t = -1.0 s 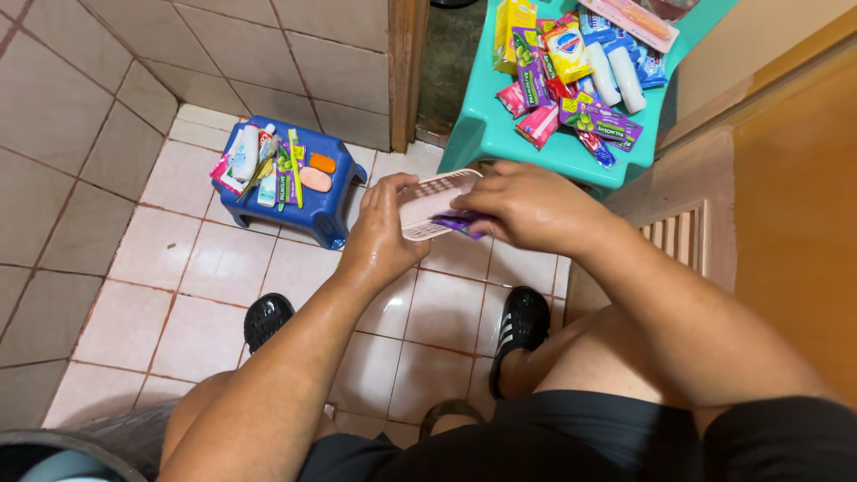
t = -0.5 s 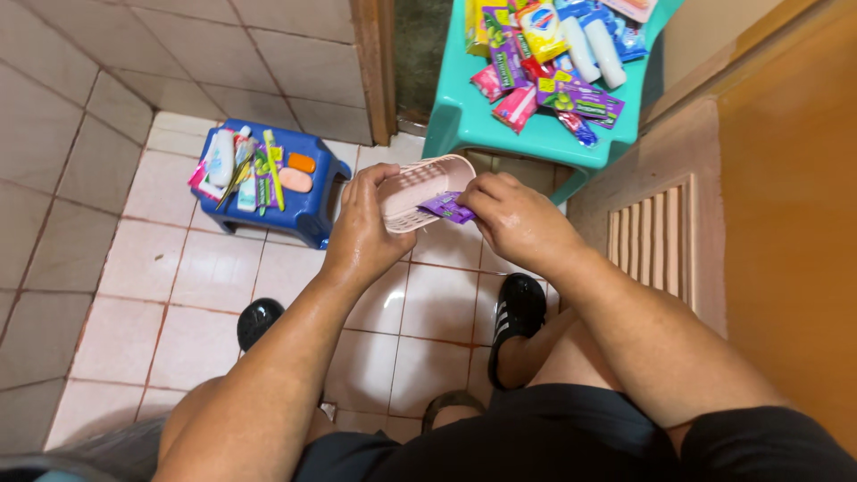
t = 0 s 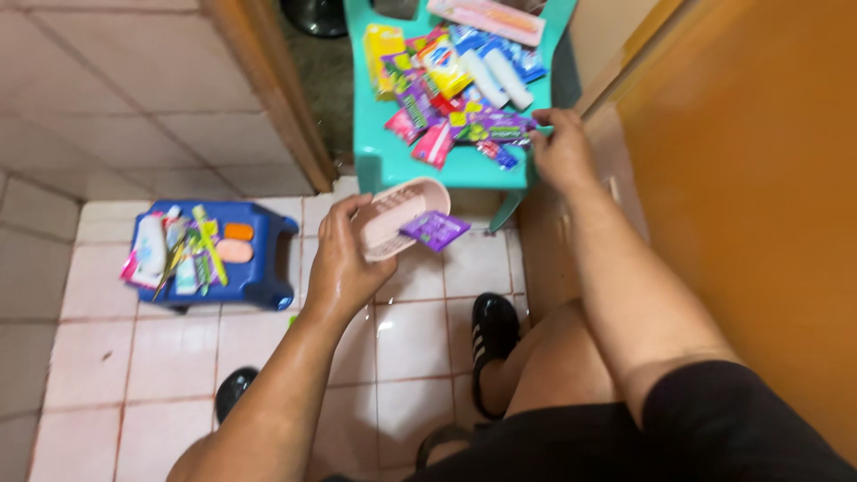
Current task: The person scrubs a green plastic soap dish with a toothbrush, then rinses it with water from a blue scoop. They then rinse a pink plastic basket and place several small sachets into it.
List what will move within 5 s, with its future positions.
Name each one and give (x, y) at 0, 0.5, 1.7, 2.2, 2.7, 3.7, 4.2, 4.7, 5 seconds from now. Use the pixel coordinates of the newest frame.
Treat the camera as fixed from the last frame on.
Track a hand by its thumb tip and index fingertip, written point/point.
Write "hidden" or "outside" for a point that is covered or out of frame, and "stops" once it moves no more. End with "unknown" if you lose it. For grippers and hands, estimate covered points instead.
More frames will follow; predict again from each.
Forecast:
pink plastic basket: (399, 218) (406, 216) (379, 217) (396, 206) (409, 202) (409, 219) (333, 253) (312, 269) (323, 267)
purple shampoo sachet: (434, 229) (439, 227) (416, 236) (423, 223) hidden hidden hidden hidden hidden
purple shampoo sachet: (493, 127) (476, 118) (416, 225) (430, 211) (436, 210) (440, 232) (359, 273) (330, 294) (345, 292)
purple shampoo sachet: hidden hidden (511, 132) (511, 132) (511, 132) (522, 138) (452, 224) (399, 227) (357, 262)
left hand: (391, 254)/(365, 197) (394, 250)/(369, 194) (378, 251)/(345, 201) (393, 245)/(363, 192) (403, 241)/(376, 187) (401, 255)/(373, 202) (333, 288)/(291, 239) (319, 306)/(269, 261) (323, 303)/(281, 255)
right hand: (532, 134)/(535, 112) (488, 137)/(477, 102) (461, 216)/(426, 212) (430, 244)/(442, 185) (461, 191)/(475, 169) (545, 100)/(556, 85) (446, 215)/(436, 218) (406, 232)/(397, 177) (382, 260)/(363, 252)

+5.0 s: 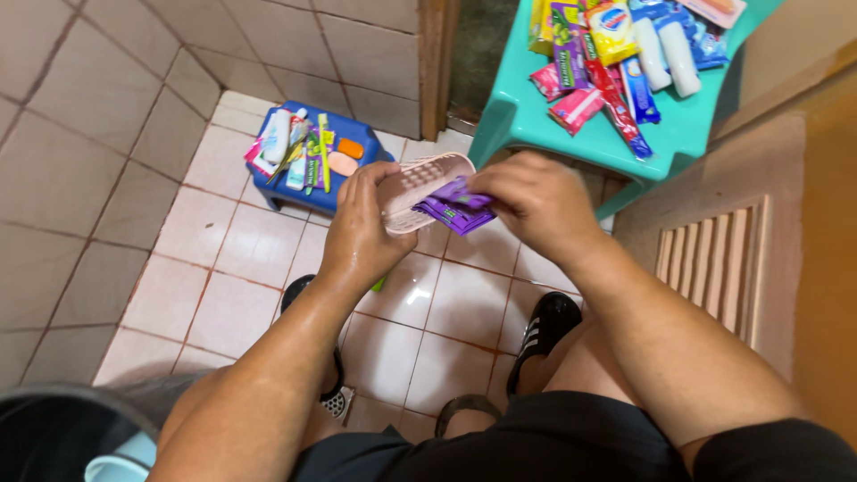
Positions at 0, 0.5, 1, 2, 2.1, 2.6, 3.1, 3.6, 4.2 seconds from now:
pink plastic basket: (424, 191) (449, 178) (456, 162) (466, 173) (464, 174) (463, 175) (481, 175) (486, 149) (480, 145)
purple shampoo sachet: (463, 194) (487, 188) (492, 173) hidden hidden hidden hidden hidden hidden
purple shampoo sachet: (568, 47) (568, 47) (556, 56) (499, 176) (495, 174) (474, 168) (496, 159) (529, 140) (525, 130)
left hand: (411, 227)/(392, 166) (434, 215)/(418, 156) (440, 198)/(425, 137) (450, 209)/(439, 147) (452, 206)/(444, 147) (458, 215)/(461, 157) (470, 212)/(470, 154) (471, 187)/(466, 125) (469, 184)/(463, 121)
right hand: (485, 202)/(474, 186) (568, 112)/(583, 99) (544, 62)/(571, 43) (534, 192)/(525, 150) (490, 201)/(512, 157) (464, 193)/(500, 137) (476, 188)/(513, 140) (579, 70)/(575, 66) (579, 78)/(624, 35)

